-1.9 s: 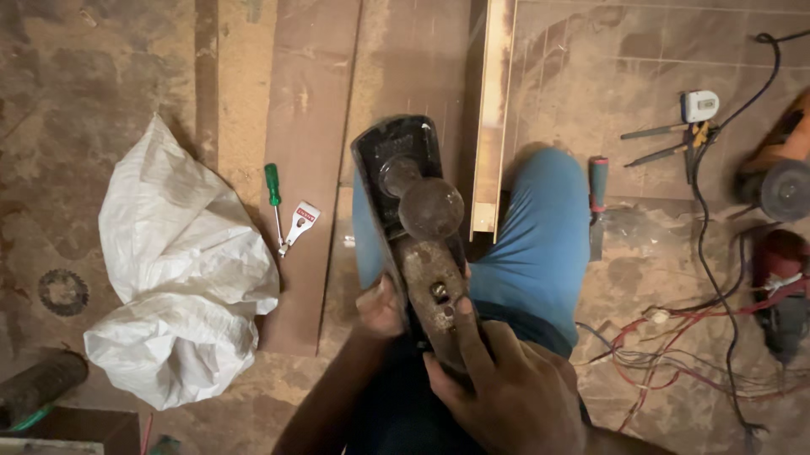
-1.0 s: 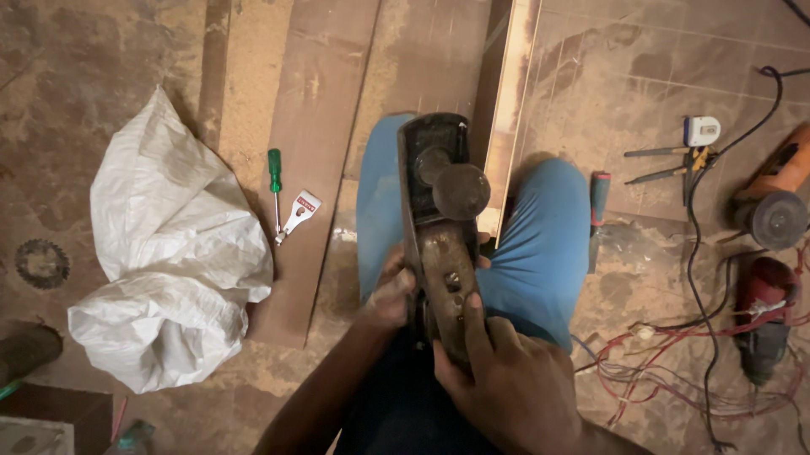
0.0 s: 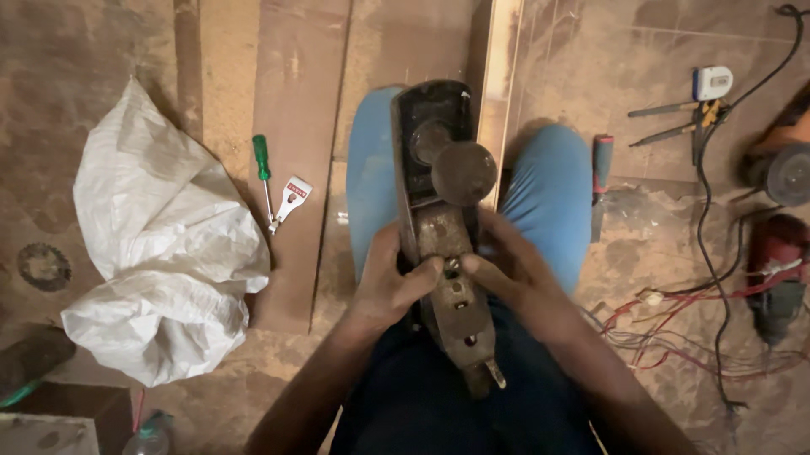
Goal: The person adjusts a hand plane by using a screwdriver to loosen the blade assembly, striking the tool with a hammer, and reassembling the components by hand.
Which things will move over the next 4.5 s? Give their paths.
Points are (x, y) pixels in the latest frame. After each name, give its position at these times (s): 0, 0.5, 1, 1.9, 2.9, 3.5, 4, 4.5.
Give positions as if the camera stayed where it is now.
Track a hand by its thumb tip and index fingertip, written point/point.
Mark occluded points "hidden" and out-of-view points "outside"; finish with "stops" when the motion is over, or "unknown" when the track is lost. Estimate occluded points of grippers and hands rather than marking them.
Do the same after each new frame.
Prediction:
black metal hand plane: (443, 225) (433, 227) (439, 234) (442, 228) (480, 251) (484, 244) (473, 228) (468, 227)
left hand: (436, 262)/(445, 230) (432, 266)/(444, 236) (440, 276)/(445, 234) (434, 271)/(444, 232) (365, 228)/(386, 220) (288, 210)/(278, 197) (286, 204)/(270, 198) (278, 210)/(270, 216)
right hand: (462, 260)/(459, 211) (451, 274)/(446, 218) (459, 278)/(463, 226) (460, 250)/(443, 228) (467, 243)/(471, 219) (474, 235)/(463, 231) (465, 216)/(456, 216) (465, 221)/(456, 216)

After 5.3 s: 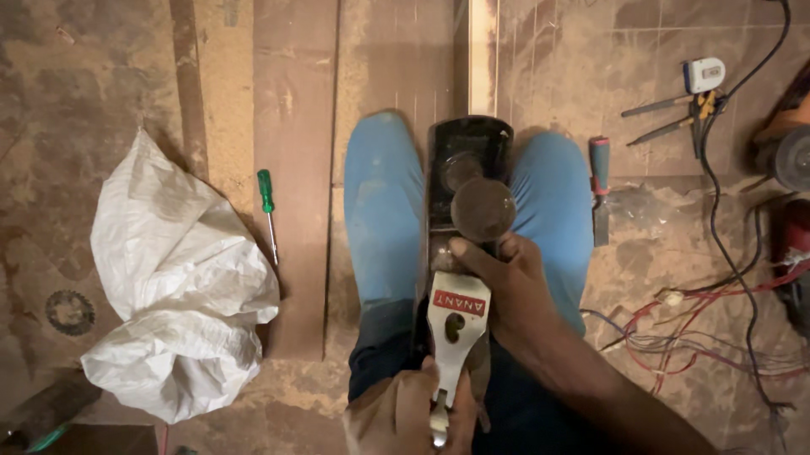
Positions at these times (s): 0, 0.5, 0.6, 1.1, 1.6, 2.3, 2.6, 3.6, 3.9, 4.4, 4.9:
black metal hand plane: (462, 253) (461, 252) (461, 255) (461, 253) (453, 254) (451, 251) (444, 247) (449, 247) (442, 248) (435, 248) (434, 246)
silver lever cap with red label: (454, 331) (459, 327) (461, 327) (462, 332) (457, 333) (467, 318) (465, 312) (448, 288) (443, 291) stops
left hand: (460, 377)/(432, 371) (487, 415)/(427, 313) (487, 440)/(426, 319) (412, 268)/(427, 239) (411, 276)/(443, 245) (410, 273)/(434, 247) (404, 271)/(436, 250) (414, 284)/(417, 270) (405, 289)/(423, 267) (398, 298)/(412, 271) (399, 299)/(412, 284)
right hand: (458, 246)/(456, 247) (460, 247)/(453, 242) (459, 247)/(456, 240) (463, 252)/(451, 249) (451, 248)/(460, 226) (464, 379)/(480, 322) (463, 382)/(485, 312) (445, 345)/(452, 314) (438, 345)/(448, 312) (438, 365)/(465, 310) (416, 357)/(474, 280)

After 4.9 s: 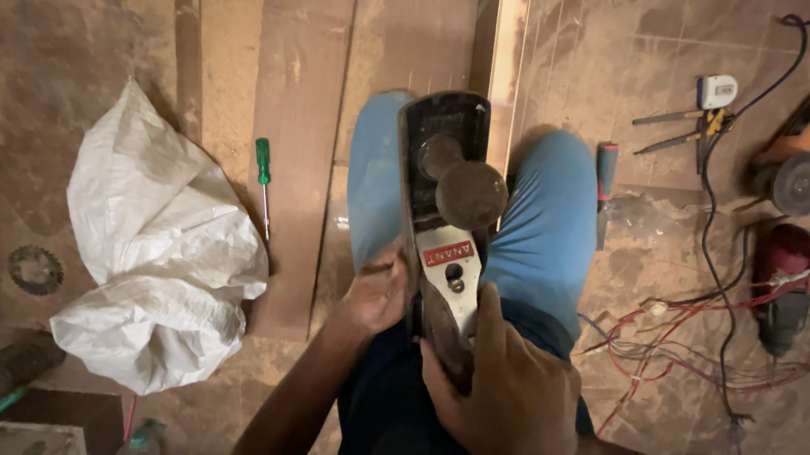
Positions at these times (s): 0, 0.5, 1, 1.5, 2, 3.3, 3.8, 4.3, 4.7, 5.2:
black metal hand plane: (445, 231) (441, 231) (434, 224) (436, 227) (437, 227) (448, 242) (449, 254) (448, 245) (448, 246) (454, 243)
silver lever cap with red label: (454, 278) (450, 278) (444, 271) (447, 275) (447, 275) (454, 286) (456, 302) (456, 293) stops
left hand: (400, 281)/(415, 267) (402, 277)/(416, 260) (400, 252)/(414, 234) (402, 269)/(422, 252) (400, 262)/(433, 238) (408, 265)/(442, 235) (450, 253)/(455, 244) (449, 245)/(453, 245) (445, 246)/(441, 243) (453, 248)/(440, 254)
right hand: (423, 347)/(492, 273) (426, 348)/(489, 288) (445, 349)/(491, 300) (449, 338)/(482, 362) (444, 339)/(484, 360) (431, 347)/(490, 276) (433, 353)/(492, 286) (502, 307)/(521, 260) (496, 235)/(459, 225) (509, 235)/(471, 232)

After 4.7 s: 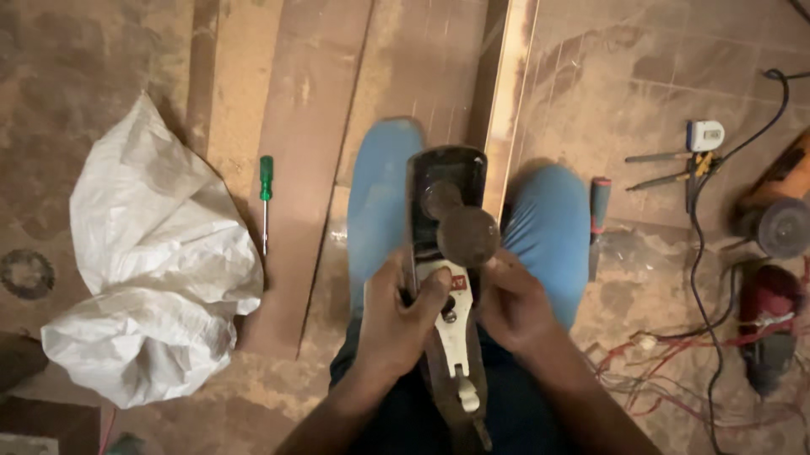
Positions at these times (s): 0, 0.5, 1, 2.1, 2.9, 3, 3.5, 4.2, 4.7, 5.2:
black metal hand plane: (447, 269) (452, 267) (460, 265) (452, 243) (450, 246) (445, 243) (438, 260) (572, 278) (634, 308) (643, 307)
silver lever cap with red label: (452, 313) (457, 313) (461, 313) (456, 292) (455, 294) (453, 290) (447, 302) hidden hidden hidden
left hand: (445, 269)/(440, 266) (452, 270)/(439, 276) (457, 269)/(451, 258) (450, 249)/(439, 256) (447, 253)/(442, 256) (444, 248)/(431, 262) (443, 266)/(432, 264) (489, 360)/(508, 277) (601, 377)/(648, 261) (599, 409)/(558, 244)
right hand: (492, 260)/(456, 249) (503, 261)/(467, 257) (503, 247)/(472, 236) (525, 312)/(522, 294) (447, 382)/(432, 319) (458, 377)/(446, 322) (461, 330)/(467, 262) (534, 341)/(544, 312) (531, 334)/(533, 286) (535, 327)/(539, 274)

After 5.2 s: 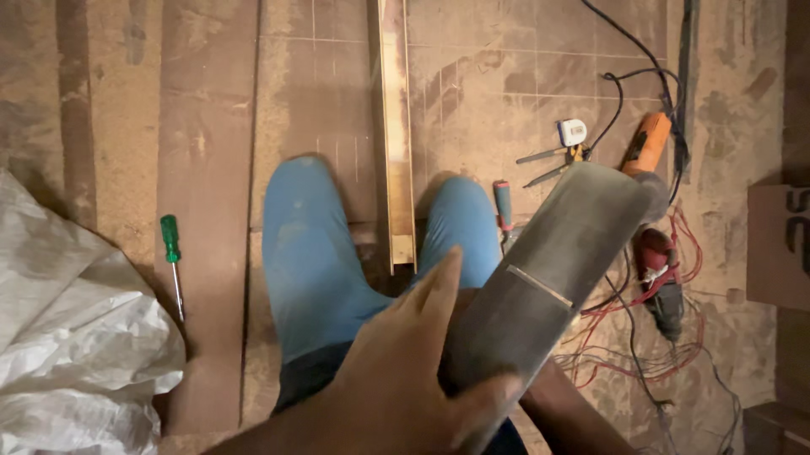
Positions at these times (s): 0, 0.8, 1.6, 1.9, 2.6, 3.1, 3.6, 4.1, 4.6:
black metal hand plane: (538, 291) (367, 267) (523, 298) (536, 295) (518, 291) (471, 265) (475, 270) (450, 261) (440, 280)
left hand: (507, 391)/(448, 250) (377, 376)/(384, 327) (420, 404)/(398, 353) (412, 400)/(390, 353) (422, 387)/(393, 340) (419, 370)/(383, 332) (416, 372)/(385, 327) (469, 378)/(391, 299) (471, 375)/(415, 313)
right hand: (463, 333)/(458, 282) (565, 305)/(540, 303) (513, 370)/(506, 356) (508, 359)/(501, 353) (493, 356)/(484, 359) (471, 346)/(468, 374) (504, 324)/(471, 310) (485, 275)/(437, 272) (479, 268)/(432, 274)

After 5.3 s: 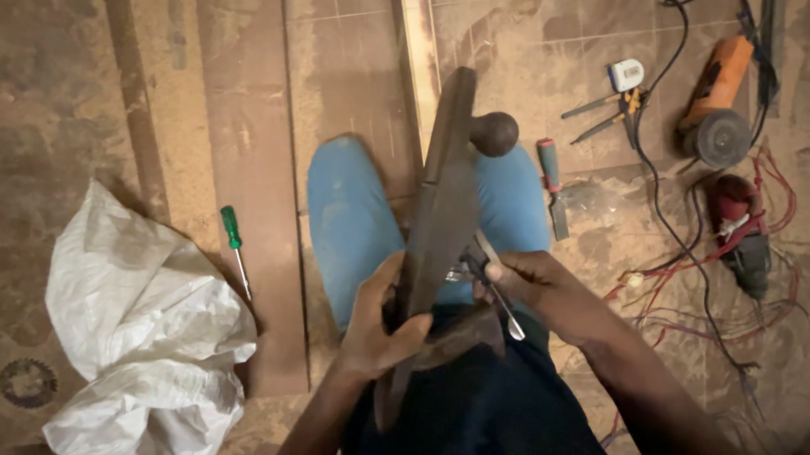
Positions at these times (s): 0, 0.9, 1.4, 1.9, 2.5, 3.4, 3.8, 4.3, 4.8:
black metal hand plane: (440, 234) (284, 258) (257, 300) (293, 270) (360, 235) (359, 245) (348, 253) stops
silver lever cap with red label: (494, 276) (320, 292) (279, 339) (309, 307) (368, 270) (359, 282) (348, 291) (355, 285) (348, 287)
green-handled screwdriver: (235, 248) (235, 248) (235, 248) (235, 248) (235, 233) outside outside outside outside
left hand: (423, 321)/(426, 258) (396, 355)/(429, 302) (272, 379)/(334, 328) (361, 345)/(364, 290) (256, 235)/(236, 237) outside/(36, 356) outside/(112, 319) outside/(142, 305) outside/(134, 330)
right hand: (489, 268)/(478, 292) (563, 189)/(560, 197) (374, 228)/(378, 231) (297, 254)/(280, 277) (387, 192)/(330, 239) (391, 203)/(329, 231) (383, 211)/(312, 247) (388, 204)/(333, 236) (380, 207)/(323, 236)

